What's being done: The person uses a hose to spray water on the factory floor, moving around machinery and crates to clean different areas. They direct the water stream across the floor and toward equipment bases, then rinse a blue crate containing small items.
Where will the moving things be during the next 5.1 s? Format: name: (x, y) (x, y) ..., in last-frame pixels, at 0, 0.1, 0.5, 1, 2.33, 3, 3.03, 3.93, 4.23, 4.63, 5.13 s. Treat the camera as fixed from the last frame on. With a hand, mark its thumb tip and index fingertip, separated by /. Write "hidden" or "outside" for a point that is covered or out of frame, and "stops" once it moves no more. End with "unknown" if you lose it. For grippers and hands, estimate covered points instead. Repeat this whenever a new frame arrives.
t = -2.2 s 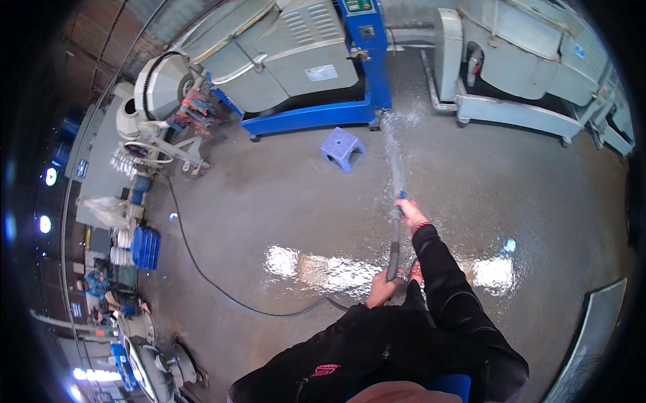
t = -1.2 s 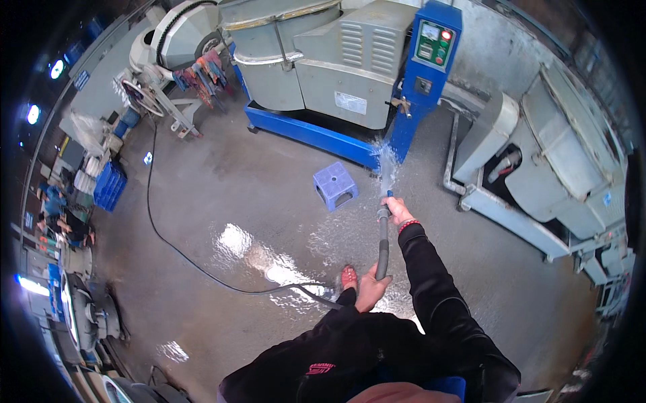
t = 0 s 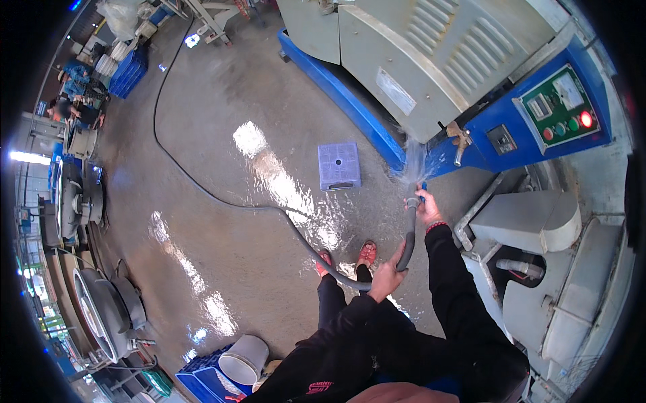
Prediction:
gray water hose with blue valve nozzle: (410, 240) (408, 240) (410, 227) (417, 219) (390, 224) (392, 215) (391, 215) (357, 195) (355, 197) (367, 217) (353, 201)
left hand: (405, 271)/(401, 241) (403, 272)/(400, 243) (407, 256)/(401, 229) (410, 251)/(405, 234) (383, 252)/(381, 237) (378, 239)/(377, 226) (377, 239)/(377, 227) (362, 227)/(364, 221) (359, 228)/(362, 221) (360, 247)/(358, 236) (363, 235)/(364, 228)
right hand: (417, 191)/(415, 183) (414, 192)/(412, 184) (412, 177)/(411, 171) (423, 170)/(422, 168) (398, 183)/(396, 171) (406, 173)/(407, 170) (404, 173)/(406, 169) (346, 147)/(350, 136) (345, 144)/(348, 135) (371, 169)/(373, 165) (349, 145)/(348, 142)

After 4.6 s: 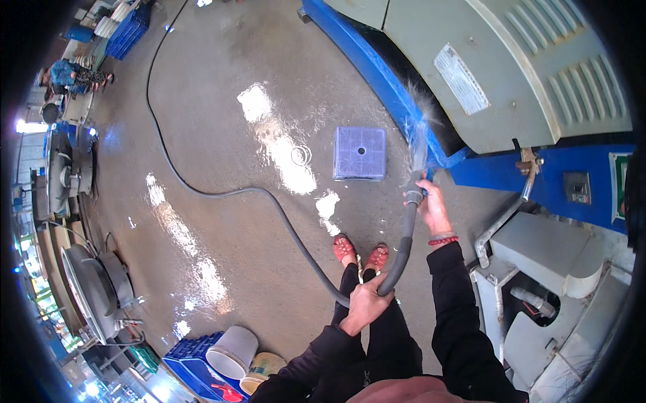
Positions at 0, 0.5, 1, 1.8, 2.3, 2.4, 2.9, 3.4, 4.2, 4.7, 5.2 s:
gray water hose with blue valve nozzle: (405, 248) (395, 230) (424, 267) (414, 269) (408, 253) (403, 251) (396, 262) (321, 287) (361, 278) (381, 287) (388, 310)
left hand: (392, 290)/(391, 274) (400, 276)/(402, 267) (406, 308)/(411, 301) (409, 306)/(413, 299) (411, 292)/(414, 286) (409, 291)/(411, 283) (395, 304)/(398, 297) (342, 322)/(344, 317) (362, 321)/(367, 313) (370, 328)/(375, 319) (374, 345)/(373, 323)
right hand: (418, 179)/(417, 171) (398, 145)/(395, 139) (449, 210)/(448, 200) (427, 200)/(423, 189) (407, 172)/(401, 166) (401, 167)/(395, 164) (397, 184)/(395, 167) (302, 213)/(302, 211) (369, 199)/(373, 181) (408, 217)/(408, 207) (432, 250)/(433, 240)

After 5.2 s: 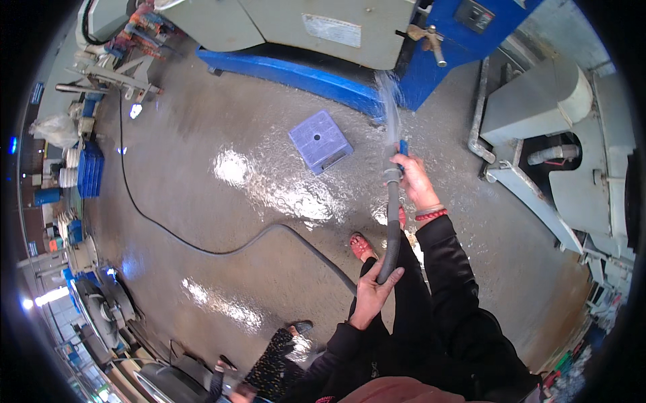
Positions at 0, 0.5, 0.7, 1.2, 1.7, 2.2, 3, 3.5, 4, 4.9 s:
gray water hose with blue valve nozzle: (394, 233) (401, 268) (413, 278) (495, 302) (534, 283) (527, 262) (532, 244) (531, 254) (534, 242) (537, 204)
left hand: (401, 272)/(390, 254) (400, 300)/(398, 295) (412, 307)/(408, 297) (489, 322)/(485, 308) (527, 303)/(526, 293) (530, 287)/(527, 282) (532, 268)/(530, 259) (529, 277)/(527, 267) (528, 260)/(528, 255) (528, 211)/(531, 208)
right hand: (394, 158)/(393, 152) (417, 213)/(415, 211) (438, 237)/(435, 235) (521, 275)/(520, 270) (554, 257)/(554, 253) (541, 228)/(536, 224) (550, 210)/(544, 207) (548, 220)/(543, 216) (545, 232)/(532, 222) (434, 316)/(441, 317)

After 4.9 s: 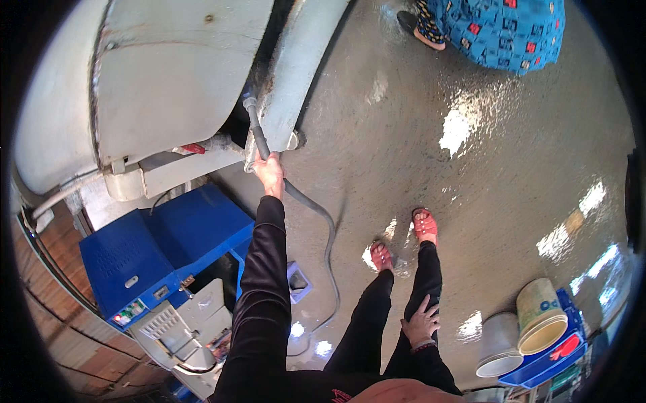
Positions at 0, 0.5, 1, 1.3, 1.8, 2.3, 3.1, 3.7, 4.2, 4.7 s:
gray water hose with blue valve nozzle: (259, 136) (241, 117) (254, 87) (261, 91) (277, 84) (284, 65) (241, 123) (253, 97) (261, 88) (256, 87)
left hand: (275, 153)/(271, 147) (254, 134)/(248, 125) (263, 104)/(259, 96) (271, 112)/(263, 100) (284, 105)/(273, 91) (292, 89)/(283, 74) (255, 126)/(248, 123) (268, 114)/(262, 109) (275, 105)/(271, 97) (269, 104)/(264, 99)
right hand: (401, 323)/(431, 298) (376, 317)/(405, 295) (363, 316)/(390, 296) (366, 313)/(391, 296) (376, 312)/(399, 295) (377, 313)/(399, 295) (400, 324)/(423, 303) (407, 324)/(430, 300) (403, 320)/(426, 298) (401, 320)/(424, 299)

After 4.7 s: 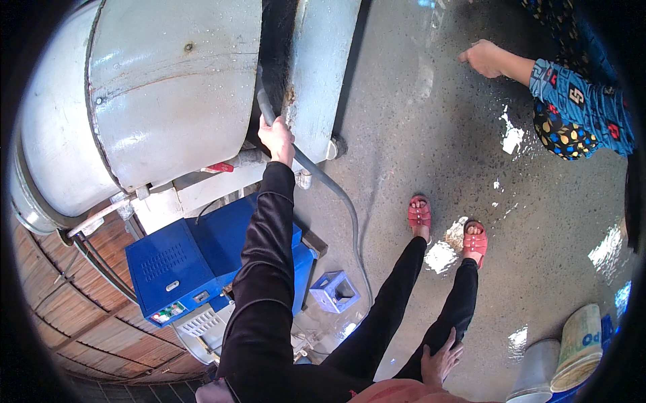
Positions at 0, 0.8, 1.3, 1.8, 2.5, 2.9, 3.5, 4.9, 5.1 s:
gray water hose with blue valve nozzle: (265, 103) (269, 100) (277, 94) (286, 91) (283, 87) (273, 98) (291, 86) (294, 253) (268, 257)
left hand: (282, 118)/(276, 114) (289, 115)/(281, 109) (300, 112)/(290, 102) (304, 106)/(296, 99) (301, 110)/(294, 99) (291, 121)/(286, 108) (313, 111)/(301, 96) (315, 277)/(306, 262) (287, 281)/(281, 265)
right hand: (427, 351)/(457, 331) (424, 351)/(454, 331) (421, 350)/(452, 330) (419, 349)/(450, 330) (416, 347)/(447, 328) (420, 346)/(450, 329) (421, 347)/(451, 329) (464, 354)/(485, 332) (484, 330)/(496, 315)

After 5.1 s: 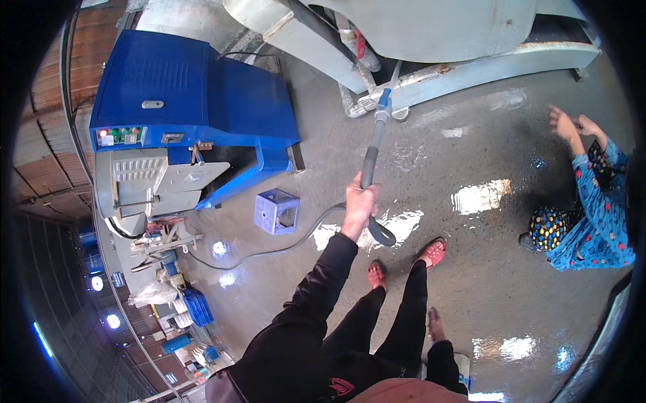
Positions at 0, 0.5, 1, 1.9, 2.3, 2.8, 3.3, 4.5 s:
gray water hose with blue valve nozzle: (370, 157) (377, 203) (346, 255) (300, 244) (335, 273) (353, 288) (328, 305) (270, 379)
left hand: (378, 190)/(375, 172) (381, 234)/(380, 218) (351, 277)/(350, 271) (306, 263)/(304, 255) (333, 290)/(334, 282) (358, 307)/(357, 299) (335, 320)/(335, 313) (268, 392)/(267, 387)
right hand: (427, 313)/(434, 309) (413, 187)/(424, 177) (340, 189)/(346, 187) (289, 187)/(295, 181) (336, 224)/(341, 224) (335, 244)/(340, 242) (306, 268)/(312, 264) (250, 360)/(252, 349)

